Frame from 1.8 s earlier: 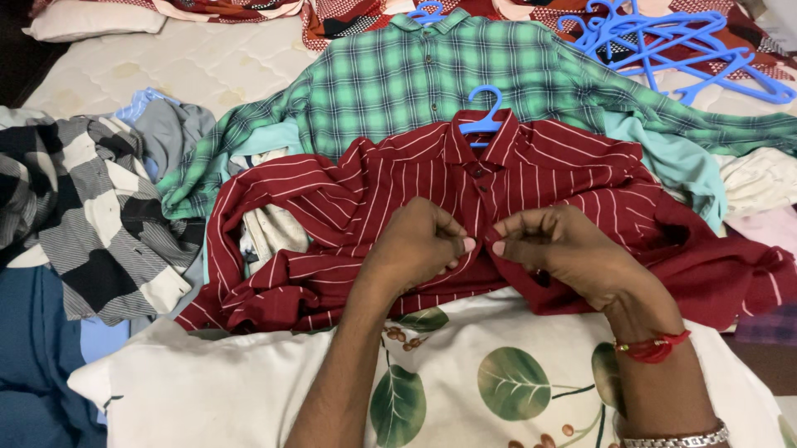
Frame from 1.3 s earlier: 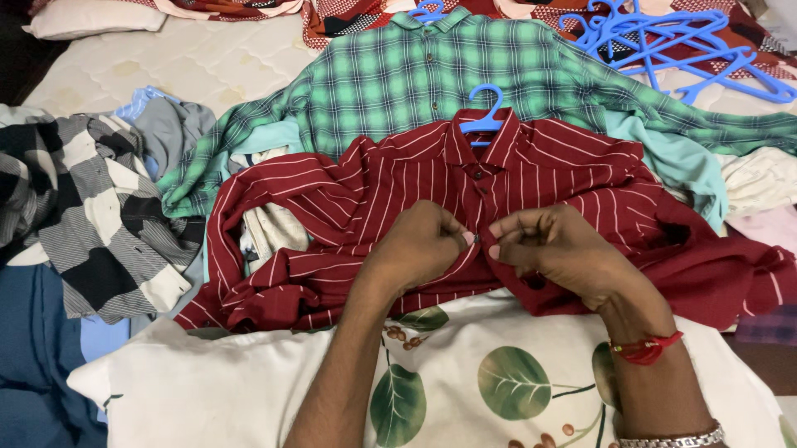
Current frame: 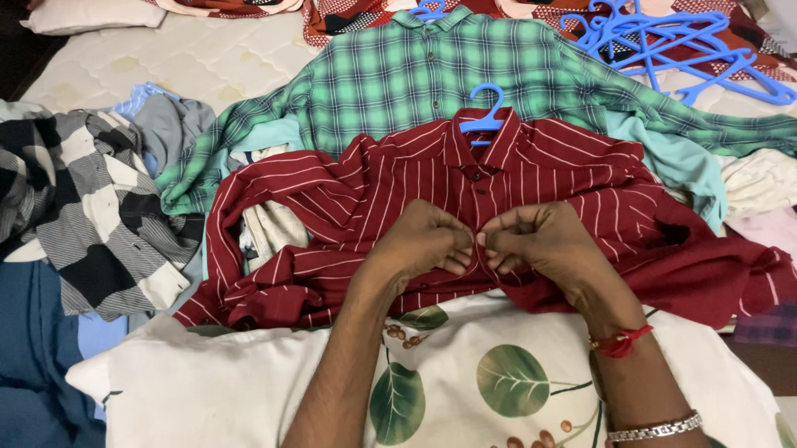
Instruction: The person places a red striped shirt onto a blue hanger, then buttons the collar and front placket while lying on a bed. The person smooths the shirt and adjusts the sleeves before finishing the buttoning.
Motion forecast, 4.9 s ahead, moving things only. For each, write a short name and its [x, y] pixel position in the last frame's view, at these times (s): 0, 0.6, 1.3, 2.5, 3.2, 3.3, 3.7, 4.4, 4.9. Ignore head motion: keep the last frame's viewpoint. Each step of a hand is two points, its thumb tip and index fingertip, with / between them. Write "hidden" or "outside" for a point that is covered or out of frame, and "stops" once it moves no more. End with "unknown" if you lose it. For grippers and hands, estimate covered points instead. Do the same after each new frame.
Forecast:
red striped shirt: [479, 221] [477, 219] [476, 219] [475, 217] [467, 216] [465, 209] [453, 204] [470, 204] [472, 206]
blue plastic hanger: [483, 119] [483, 119] [483, 119] [483, 119] [487, 92] hidden hidden hidden hidden
left hand: [467, 236]/[474, 244] [475, 229]/[480, 234] [469, 224]/[474, 237] [484, 267]/[481, 266] [453, 224]/[434, 217] [442, 218]/[420, 225] [394, 229]/[361, 198] [338, 201]/[327, 200] [355, 170]/[359, 149]
right hand: [491, 238]/[486, 235] [486, 244]/[485, 230] [478, 243]/[489, 239] [479, 232]/[481, 233] [514, 101]/[503, 114] [508, 75]/[494, 92] [463, 84]/[484, 52] [640, 216]/[685, 200] [658, 131]/[673, 161]

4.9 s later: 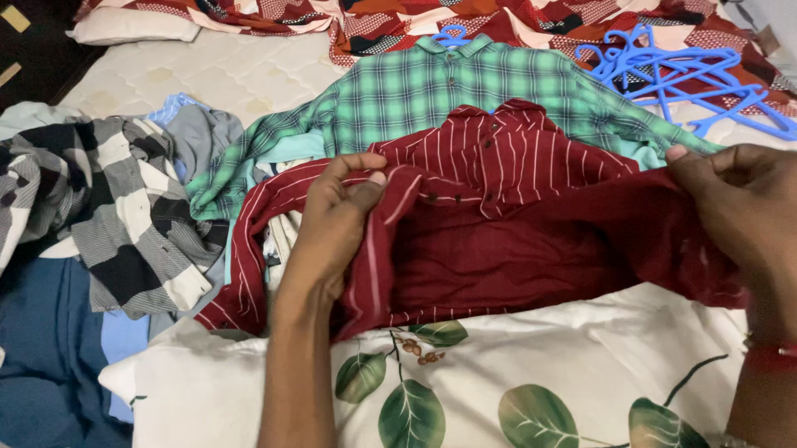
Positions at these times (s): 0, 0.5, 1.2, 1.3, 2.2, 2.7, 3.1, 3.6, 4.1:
red striped shirt: [492, 221] [483, 241] [481, 240] [482, 241] [478, 239] [477, 243] [472, 244] [480, 195] [469, 169]
left hand: [382, 183]/[386, 163] [433, 291]/[425, 259] [479, 290]/[487, 249] [476, 291]/[477, 269] [423, 242]/[435, 191] [440, 263]/[457, 179] [438, 260]/[450, 185] [441, 260]/[429, 200] [456, 270]/[470, 244]
right hand: [677, 155]/[692, 186] [650, 274]/[650, 271] [580, 303]/[596, 267] [581, 291]/[594, 258] [534, 195]/[541, 168] [493, 149]/[495, 153] [474, 174]/[488, 168] [508, 23]/[507, 36] [492, 6]/outside

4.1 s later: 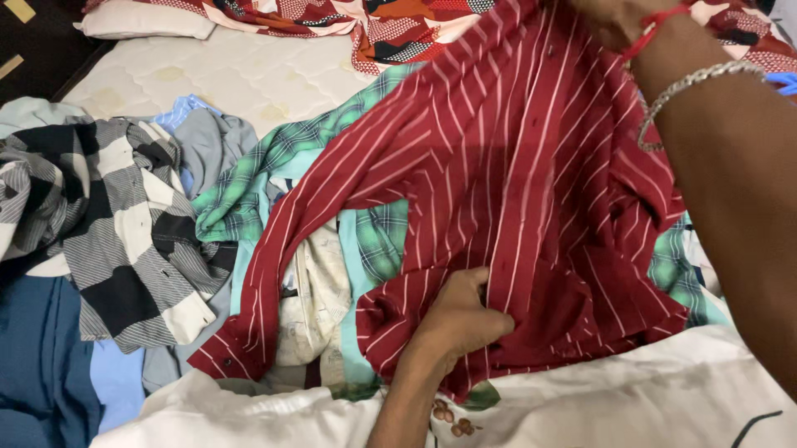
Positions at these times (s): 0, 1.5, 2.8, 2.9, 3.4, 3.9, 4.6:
red striped shirt: [517, 199] [525, 226] [523, 232] [517, 236] [519, 236] [519, 235] [524, 242]
left hand: [505, 324]/[519, 289] [500, 279]/[466, 194] [548, 402]/[521, 401] [555, 441]/[542, 429] outside/[553, 407] [530, 411]/[511, 298] [495, 431]/[537, 378]
right hand: [550, 12]/[558, 4] [740, 225]/[734, 197] [570, 240]/[518, 274] [553, 270]/[523, 266] [553, 276]/[546, 258] [581, 268]/[568, 223] [671, 266]/[688, 189]

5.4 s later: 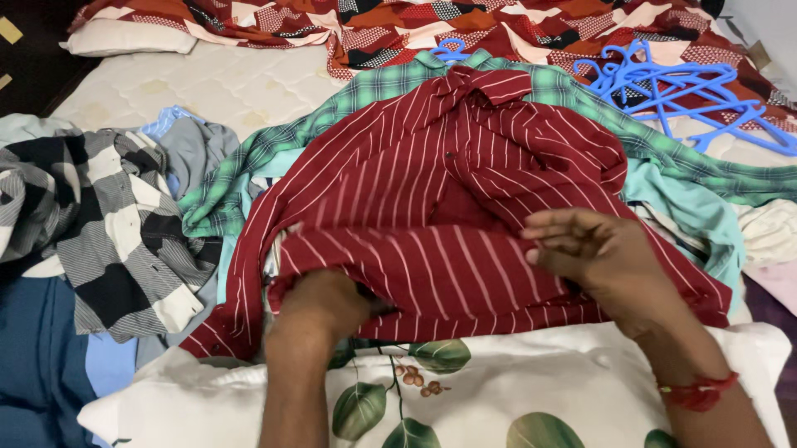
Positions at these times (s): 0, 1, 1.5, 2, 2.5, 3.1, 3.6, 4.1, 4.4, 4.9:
left hand: [376, 304]/[354, 306] [470, 347]/[434, 327] [483, 306]/[460, 280] [515, 270]/[495, 245] [518, 255]/[525, 226] [497, 238]/[493, 208] [465, 221]/[457, 192] [494, 267]/[470, 236] [494, 296]/[465, 229] [498, 295]/[472, 239]
right hand: [542, 259]/[532, 223] [528, 270]/[531, 250] [555, 271]/[573, 265] [602, 216]/[598, 218] [552, 286]/[549, 230] [519, 278]/[529, 208] [668, 236]/[676, 200] [656, 395]/[619, 354] [573, 252]/[600, 235] [671, 235]/[691, 241]

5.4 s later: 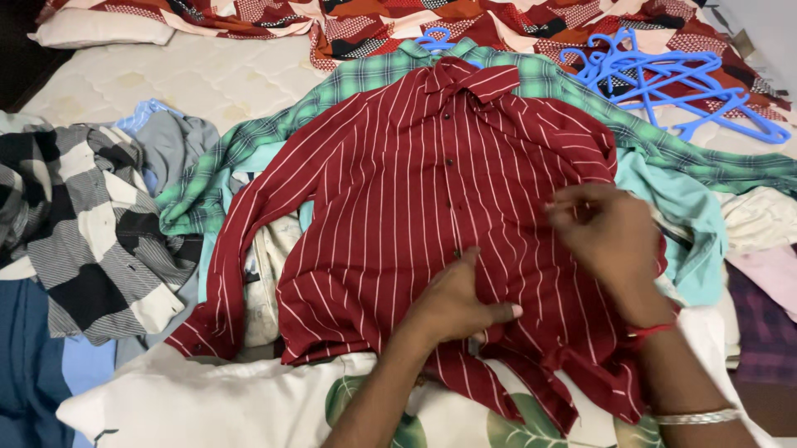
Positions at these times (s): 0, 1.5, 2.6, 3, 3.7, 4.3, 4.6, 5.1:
left hand: [515, 314]/[467, 250] [451, 233]/[443, 220] [452, 228]/[446, 229] [455, 236]/[446, 216] [457, 222]/[454, 216] [466, 223]/[460, 213] [464, 214]/[461, 212] [463, 232]/[458, 228]
right hand: [556, 211]/[563, 199] [480, 226]/[487, 222] [482, 225]/[486, 225] [485, 226]/[488, 229] [501, 233]/[485, 206] [489, 217]/[487, 206] [482, 212]/[485, 211] [475, 209]/[479, 227]

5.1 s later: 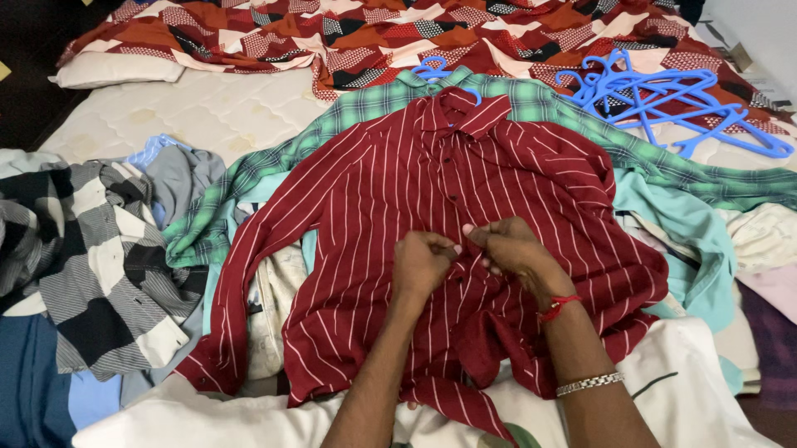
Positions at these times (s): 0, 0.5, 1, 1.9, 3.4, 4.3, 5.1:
left hand: [456, 251]/[451, 248] [451, 245]/[450, 238] [448, 248]/[440, 236] [446, 242]/[440, 232] [448, 240]/[450, 231] [442, 238]/[445, 226] [447, 237]/[441, 229]
right hand: [467, 229]/[472, 246] [466, 241]/[461, 249] [463, 242]/[459, 247] [464, 239]/[460, 239] [461, 235]/[460, 237] [458, 244]/[456, 234] [463, 235]/[464, 236]

